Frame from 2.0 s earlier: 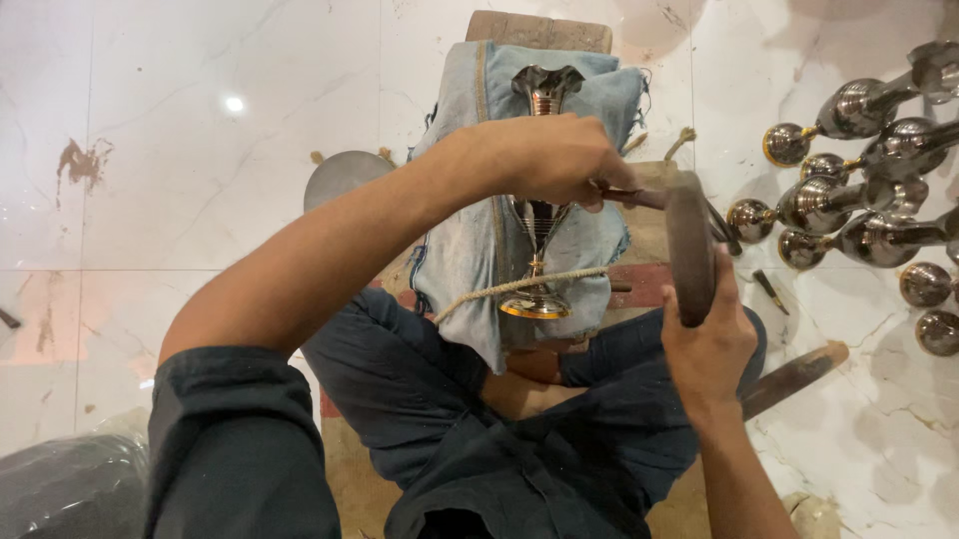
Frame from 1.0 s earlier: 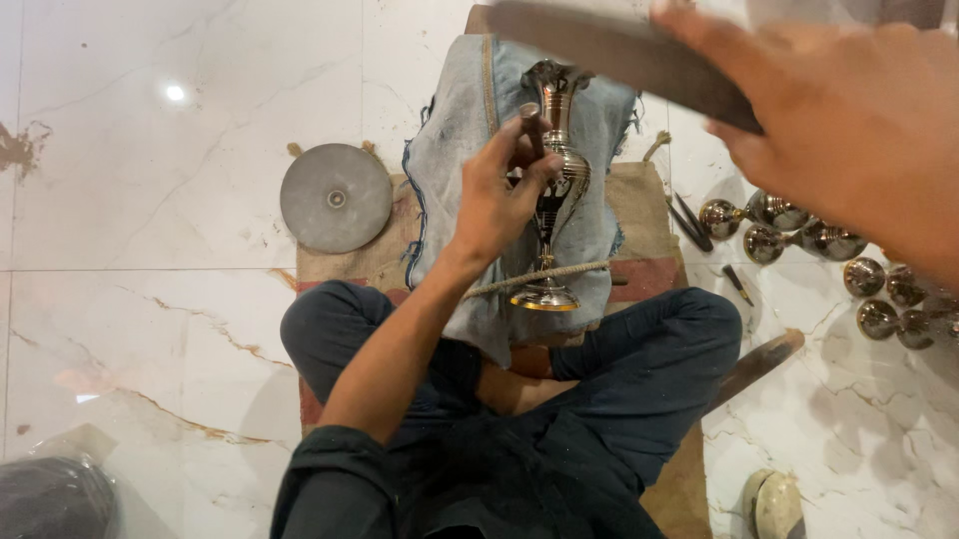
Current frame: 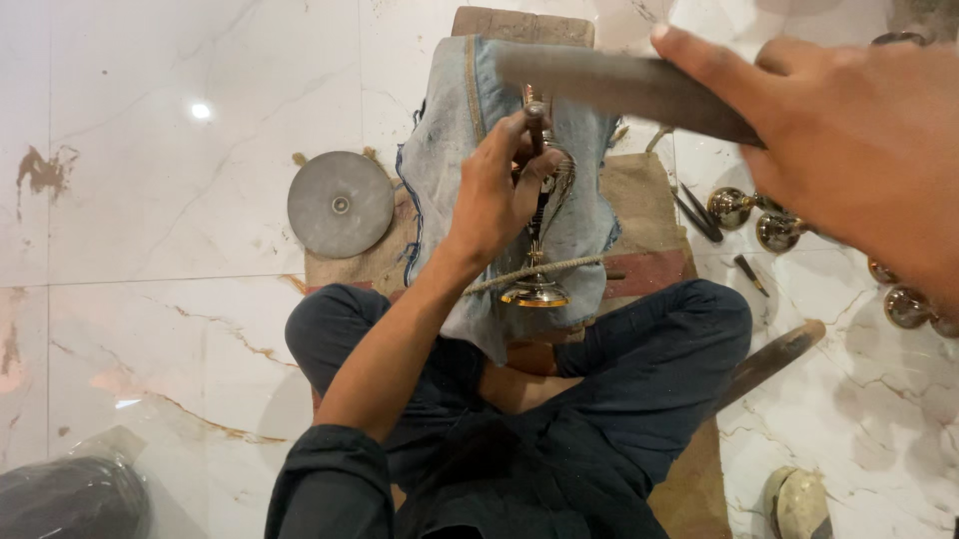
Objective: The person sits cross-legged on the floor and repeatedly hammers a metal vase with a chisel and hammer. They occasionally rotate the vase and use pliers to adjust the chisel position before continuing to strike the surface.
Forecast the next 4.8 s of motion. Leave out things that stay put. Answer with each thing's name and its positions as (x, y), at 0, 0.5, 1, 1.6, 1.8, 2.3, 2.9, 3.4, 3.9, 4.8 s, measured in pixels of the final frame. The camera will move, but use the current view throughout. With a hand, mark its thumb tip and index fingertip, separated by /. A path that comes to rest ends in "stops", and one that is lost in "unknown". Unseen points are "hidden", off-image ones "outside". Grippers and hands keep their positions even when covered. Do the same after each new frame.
long dark wooden mallet stick: (742, 108) (741, 206) (730, 220) (741, 255) (688, 257) (711, 272) (746, 172) (748, 146) (632, 316) hidden
short dark metal chisel: (536, 133) (587, 153) (550, 91) (603, 152) (603, 171) (601, 165) (576, 128) (559, 133) (444, 171) hidden
left hand: (555, 153)/(540, 114) (578, 179)/(611, 144) (568, 117)/(568, 87) (576, 176)/(618, 138) (578, 190)/(617, 163) (574, 190)/(620, 156) (570, 156)/(591, 104) (564, 162)/(564, 118) (471, 184)/(451, 142) (516, 315)/(532, 286)
right hand: (707, 128)/(689, 17) (722, 213)/(769, 126) (689, 263)/(755, 197) (671, 257)/(743, 223) (631, 277)/(685, 233) (650, 284)/(714, 252) (725, 209)/(741, 110) (726, 183)/(732, 67) (630, 323)/(653, 276) (587, 201)/(601, 197)

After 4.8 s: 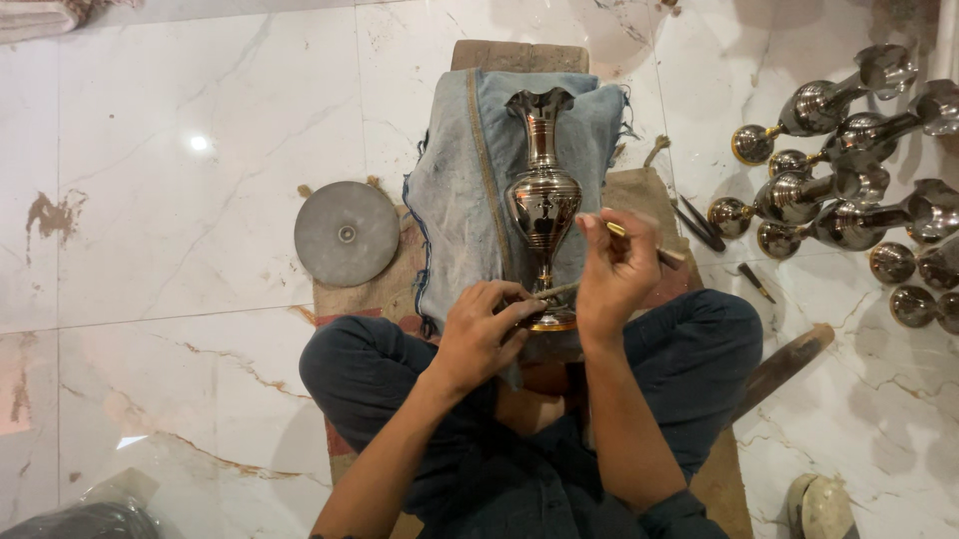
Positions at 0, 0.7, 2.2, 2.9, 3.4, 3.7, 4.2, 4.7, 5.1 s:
engraving tool with light wooden handle: (635, 240) (612, 235) (618, 243) (614, 248) (627, 247) (622, 246) (615, 251) (627, 250) (623, 253)
right hand: (589, 218)/(603, 214) (571, 223)/(588, 234) (579, 232)/(603, 242) (564, 234)/(582, 253) (582, 234)/(607, 244) (575, 236)/(598, 251) (566, 237)/(583, 261) (579, 239)/(602, 259) (578, 242)/(601, 264)

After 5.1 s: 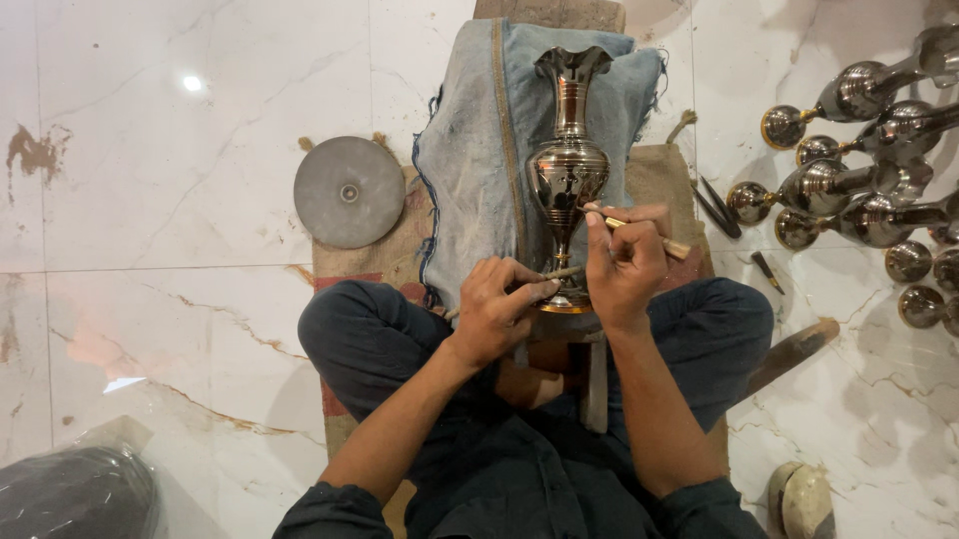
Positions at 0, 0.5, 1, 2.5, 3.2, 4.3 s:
engraving tool with light wooden handle: (637, 234) (632, 236) (621, 240) (633, 234) (625, 238) (643, 204)
left hand: (532, 300)/(553, 285) (543, 306)/(564, 287) (537, 305)/(559, 288) (541, 308)/(563, 292) (541, 307)/(561, 290) (553, 304)/(567, 289)
right hand: (590, 219)/(612, 243) (592, 220)/(615, 236) (576, 220)/(599, 245) (591, 217)/(619, 234) (582, 221)/(609, 249) (594, 196)/(621, 211)

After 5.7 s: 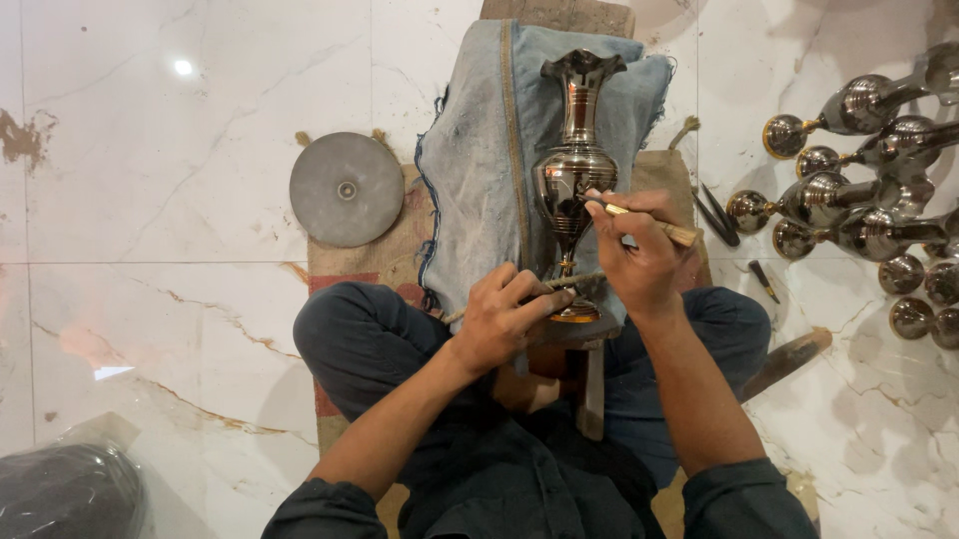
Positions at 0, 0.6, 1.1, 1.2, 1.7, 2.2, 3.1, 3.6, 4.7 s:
long dark wooden mallet stick: (592, 392) (592, 392) (592, 392) (592, 392) (592, 392) (592, 392) (592, 392) (592, 392) (854, 248)
short dark metal chisel: hidden hidden hidden hidden hidden hidden hidden (474, 203) (602, 151)
engraving tool with light wooden handle: (641, 220) (650, 180) (657, 188) (657, 191) (651, 193) (643, 191) (690, 226) hidden hidden
left hand: (556, 317)/(570, 297) (564, 310)/(577, 291) (566, 309)/(580, 293) (566, 312)/(580, 292) (566, 311)/(580, 293) (563, 309)/(579, 292) (582, 294)/(575, 287) (495, 206)/(495, 181) (592, 172)/(623, 131)
right hand: (589, 211)/(610, 230) (598, 181)/(627, 189) (604, 188)/(635, 211) (604, 190)/(633, 213) (597, 190)/(625, 212) (594, 185)/(625, 207) (663, 228)/(703, 217) (604, 310)/(625, 280) (774, 240)/(860, 147)

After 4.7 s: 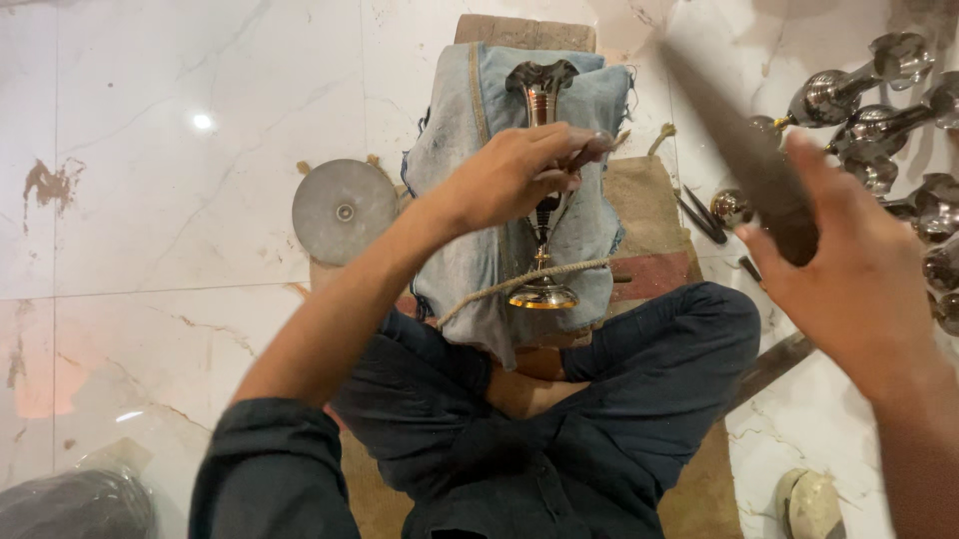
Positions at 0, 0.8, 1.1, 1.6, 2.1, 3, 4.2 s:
long dark wooden mallet stick: (779, 202) (736, 168) (747, 236) (676, 253) (743, 209) (586, 103) (782, 103)
short dark metal chisel: (580, 159) (518, 169) (587, 165) (615, 159) (619, 156) (530, 152) (505, 146)
left hand: (572, 179)/(597, 138) (550, 172)/(536, 157) (578, 174)/(605, 145) (586, 183)/(638, 143) (591, 182)/(637, 139) (556, 162)/(539, 144) (531, 155)/(512, 141)
right hand: (749, 228)/(812, 130) (764, 198)/(657, 141) (749, 262)/(754, 175) (661, 288)/(700, 218) (726, 253)/(788, 201) (691, 125)/(556, 31) (718, 111)/(574, 63)

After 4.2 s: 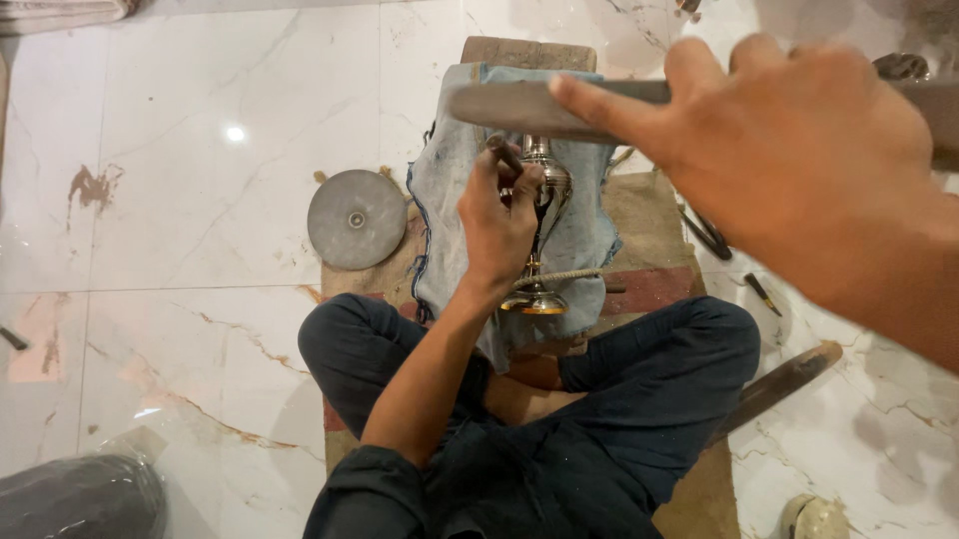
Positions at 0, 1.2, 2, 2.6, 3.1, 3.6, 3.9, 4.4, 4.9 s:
long dark wooden mallet stick: (704, 117) (717, 236) (724, 230) (783, 201) (691, 174) (712, 177) (762, 193) (675, 178) (736, 218)
short dark metal chisel: (509, 159) (592, 167) (593, 172) (568, 181) (510, 194) (495, 188) (512, 177) (526, 192) (580, 181)
left hand: (535, 168)/(516, 154) (573, 193)/(602, 159) (580, 200)/(619, 148) (572, 204)/(584, 167) (543, 195)/(523, 182) (531, 185)/(507, 170) (540, 182)/(513, 156) (547, 193)/(535, 167) (574, 202)/(599, 160)
right hand: (707, 127)/(568, 81) (693, 256)/(748, 188) (688, 263)/(734, 213) (728, 224)/(812, 145) (680, 162)/(538, 136) (728, 197)/(626, 145) (725, 196)/(636, 144) (664, 175)/(563, 89) (725, 230)/(767, 149)

